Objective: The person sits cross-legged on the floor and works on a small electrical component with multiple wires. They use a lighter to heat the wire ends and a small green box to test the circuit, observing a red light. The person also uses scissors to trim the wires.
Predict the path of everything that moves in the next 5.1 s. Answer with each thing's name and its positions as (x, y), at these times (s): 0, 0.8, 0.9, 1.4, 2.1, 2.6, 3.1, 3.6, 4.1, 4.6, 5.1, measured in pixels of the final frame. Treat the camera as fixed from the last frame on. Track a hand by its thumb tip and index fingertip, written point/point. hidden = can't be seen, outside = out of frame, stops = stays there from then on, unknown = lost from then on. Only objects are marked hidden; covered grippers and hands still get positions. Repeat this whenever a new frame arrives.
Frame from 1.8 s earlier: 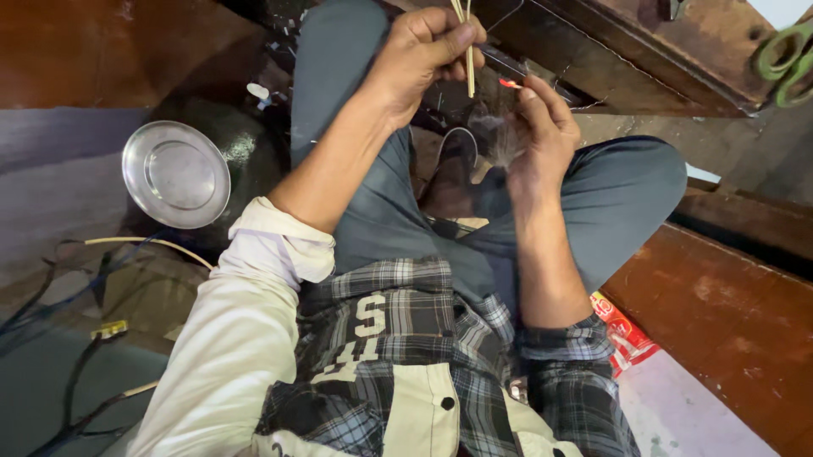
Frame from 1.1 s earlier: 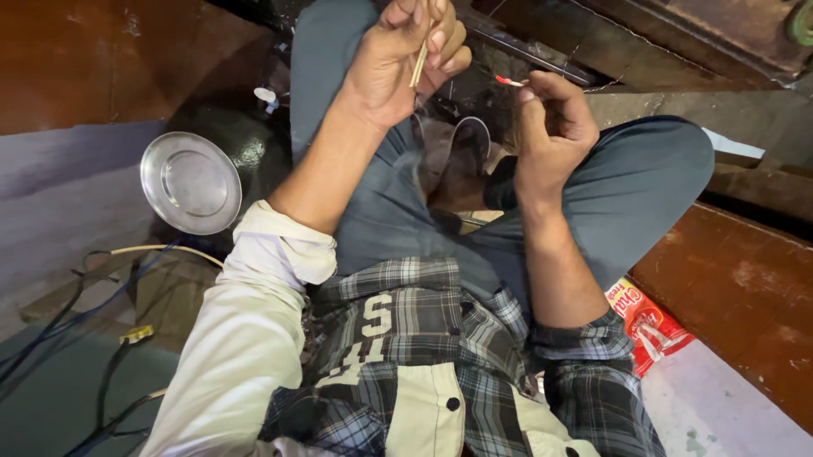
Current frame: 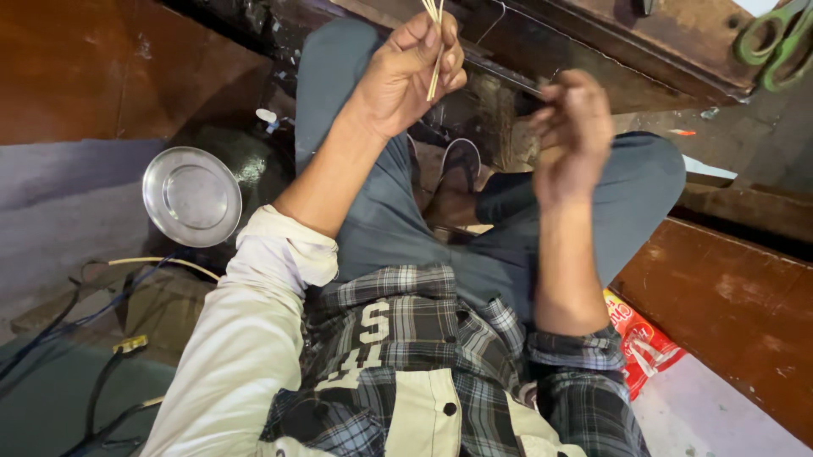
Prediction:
cream wire bundle: (437, 38) (448, 43) (449, 43) (450, 49) (436, 50) (440, 52) (456, 54) stops
left hand: (433, 31)/(446, 40) (447, 51)/(456, 57) (449, 53)/(456, 58) (449, 55)/(457, 61) (431, 41)/(443, 49) (435, 41)/(447, 51) (452, 55)/(463, 61) stops
right hand: (580, 95)/(571, 82) (461, 130)/(448, 129) (465, 130)/(450, 127) (446, 146)/(481, 112) (451, 148)/(471, 123) (454, 145)/(468, 127) (447, 151)/(477, 118) (443, 147)/(476, 123) (454, 142)/(476, 120) (467, 145)/(486, 114) (472, 141)/(482, 119)

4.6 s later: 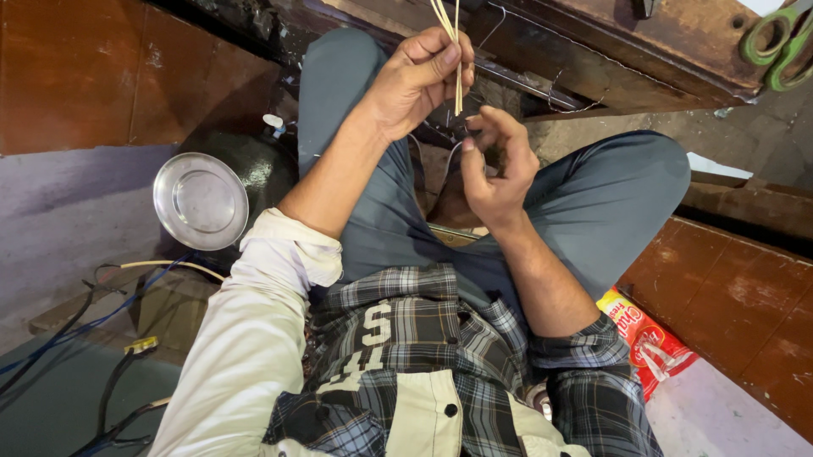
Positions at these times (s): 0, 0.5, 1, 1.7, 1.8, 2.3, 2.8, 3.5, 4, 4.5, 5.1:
cream wire bundle: (456, 48) (457, 46) (456, 40) (409, 6) stops
small green and white matchbox: hidden hidden hidden outside outside outside (449, 111) (499, 107) (501, 110) (512, 124) (481, 114)
left hand: (453, 49)/(466, 56) (452, 49)/(465, 56) (451, 45)/(464, 52) outside outside outside (431, 96)/(434, 83) (475, 98)/(476, 102) (485, 124)/(485, 120) (492, 122)/(490, 123) (479, 106)/(474, 105)
right hand: (470, 140)/(489, 109) (475, 136)/(484, 114) (469, 133)/(453, 124) (539, 115)/(518, 104) (530, 115)/(512, 107) (500, 83)/(491, 79) (463, 122)/(483, 103) (500, 103)/(514, 90) (513, 140)/(535, 118) (534, 131)/(551, 116) (497, 138)/(500, 126)

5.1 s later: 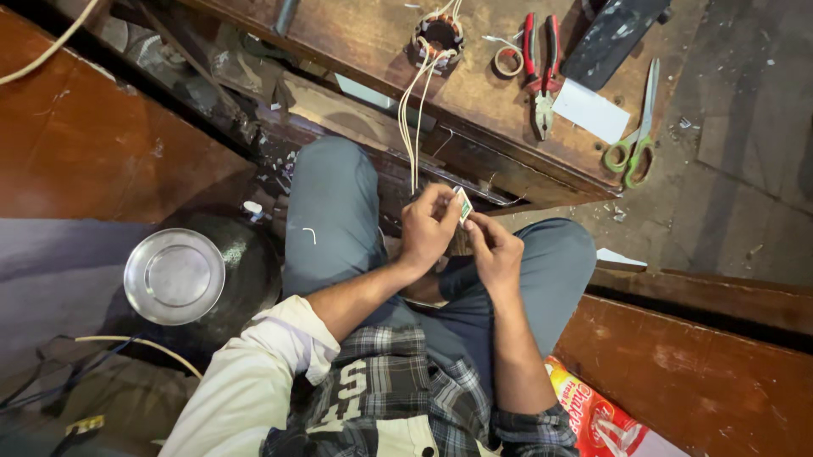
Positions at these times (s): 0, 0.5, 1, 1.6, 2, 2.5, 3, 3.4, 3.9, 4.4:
small green and white matchbox: (461, 204) (467, 207) (470, 208) (465, 204) (474, 205) (482, 204) (477, 215) (401, 11) (412, 17) (412, 17)
wooden matchstick: hidden hidden hidden (478, 223) (492, 221) (510, 217) (514, 208) (485, 184) (484, 179) (478, 181)
left hand: (460, 198)/(455, 197) (464, 202)/(459, 200) (465, 204)/(460, 200) (450, 191)/(445, 186) (458, 196)/(458, 186) (479, 216)/(481, 195) (467, 217)/(473, 200) (400, 24)/outside (427, 166)/(421, 150) (449, 155)/(453, 151)
right hand: (473, 223)/(475, 214) (470, 228)/(472, 223) (469, 227)/(472, 221) (482, 226)/(485, 221) (498, 226)/(498, 215) (518, 225)/(517, 213) (519, 215)/(525, 200) (498, 188)/(498, 179) (489, 180)/(493, 173) (485, 182)/(489, 175)

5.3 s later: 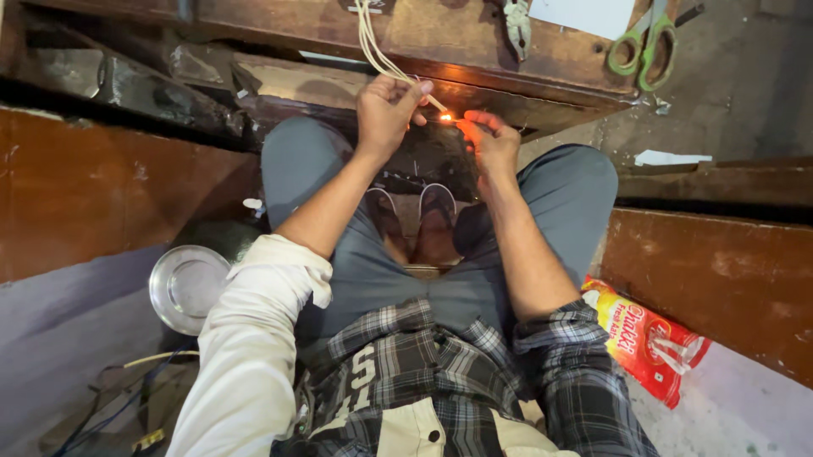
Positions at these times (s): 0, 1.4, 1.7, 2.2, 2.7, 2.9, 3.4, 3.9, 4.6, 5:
cream wire bundle: (385, 61) (399, 74) (400, 73) (401, 71) (401, 70) (401, 71) (402, 71) (401, 72) (394, 70) (388, 71)
right hand: (461, 122)/(467, 114) (466, 114)/(472, 105) (464, 115)/(471, 104) (463, 116)/(469, 106) (464, 115)/(468, 104) (465, 116)/(469, 104) (464, 120)/(465, 106) (467, 122)/(470, 108) (503, 129)/(507, 122) (505, 127)/(509, 120)

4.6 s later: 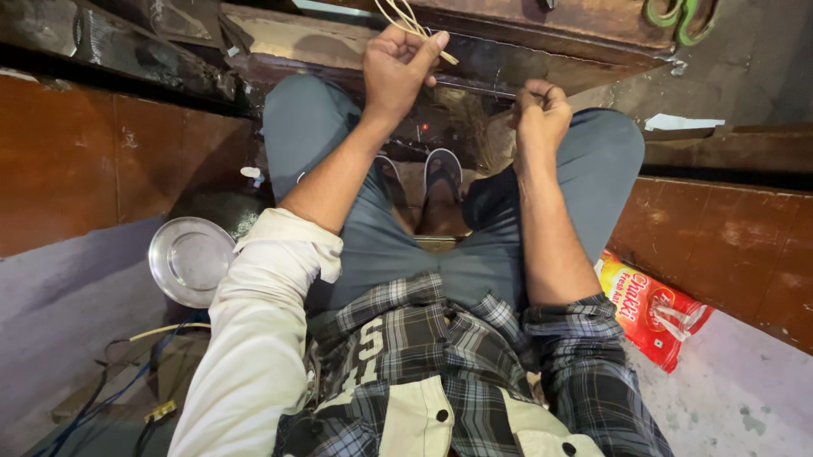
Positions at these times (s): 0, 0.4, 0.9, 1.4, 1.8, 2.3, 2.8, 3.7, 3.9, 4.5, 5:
cream wire bundle: (406, 22) (399, 24) (383, 26) stops
small green and white matchbox: hidden hidden hidden hidden (411, 146) (418, 137) (411, 142) (415, 140) (407, 126) (398, 126) outside
wooden matchstick: hidden hidden hidden hidden hidden hidden hidden hidden (433, 133) (452, 114) (503, 90)
left hand: (441, 35)/(431, 49) (442, 43)/(433, 53) outside outside (397, 139)/(397, 136) (403, 123)/(402, 131) (404, 118)/(396, 127) (406, 121)/(404, 117) (408, 120)/(405, 105) (403, 126)/(399, 109) outside
right hand: (523, 91)/(527, 82) (526, 88)/(531, 81) (541, 77)/(542, 70) (540, 81)/(545, 70) (416, 167)/(421, 139) (431, 149)/(442, 122) (431, 154)/(427, 140) (435, 147)/(430, 137) (435, 145)/(432, 128) (459, 110)/(460, 94) (525, 85)/(520, 74)

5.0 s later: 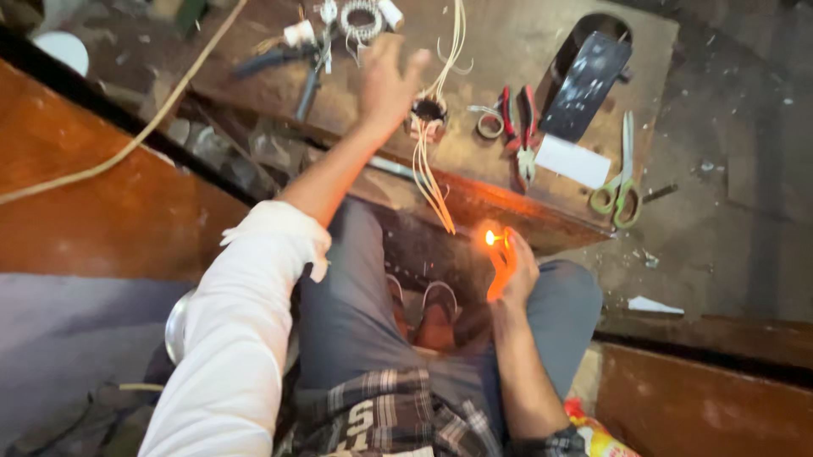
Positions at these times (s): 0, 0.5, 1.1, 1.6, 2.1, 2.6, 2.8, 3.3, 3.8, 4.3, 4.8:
cream wire bundle: (455, 44) (470, 5) (443, 142) (444, 148) (449, 151) stops
small green and white matchbox: (396, 154) (375, 64) (375, 64) hidden hidden hidden hidden hidden hidden hidden hidden
wooden matchstick: (498, 237) (491, 237) (488, 237) (482, 223) (475, 223) (474, 224) (475, 222) (476, 225) (476, 224) (474, 226) (474, 231)
left hand: (423, 54)/(399, 37) outside/(478, 1) (443, 194)/(465, 185) (439, 202)/(453, 193) (443, 201)/(452, 188) (445, 204)/(452, 195) (447, 204)/(450, 197) (448, 207)/(449, 202) stops
right hand: (515, 238)/(512, 229) (505, 243)/(505, 235) (498, 242)/(502, 234) (489, 227)/(491, 218) (485, 229)/(487, 221) (483, 232)/(486, 223) stops

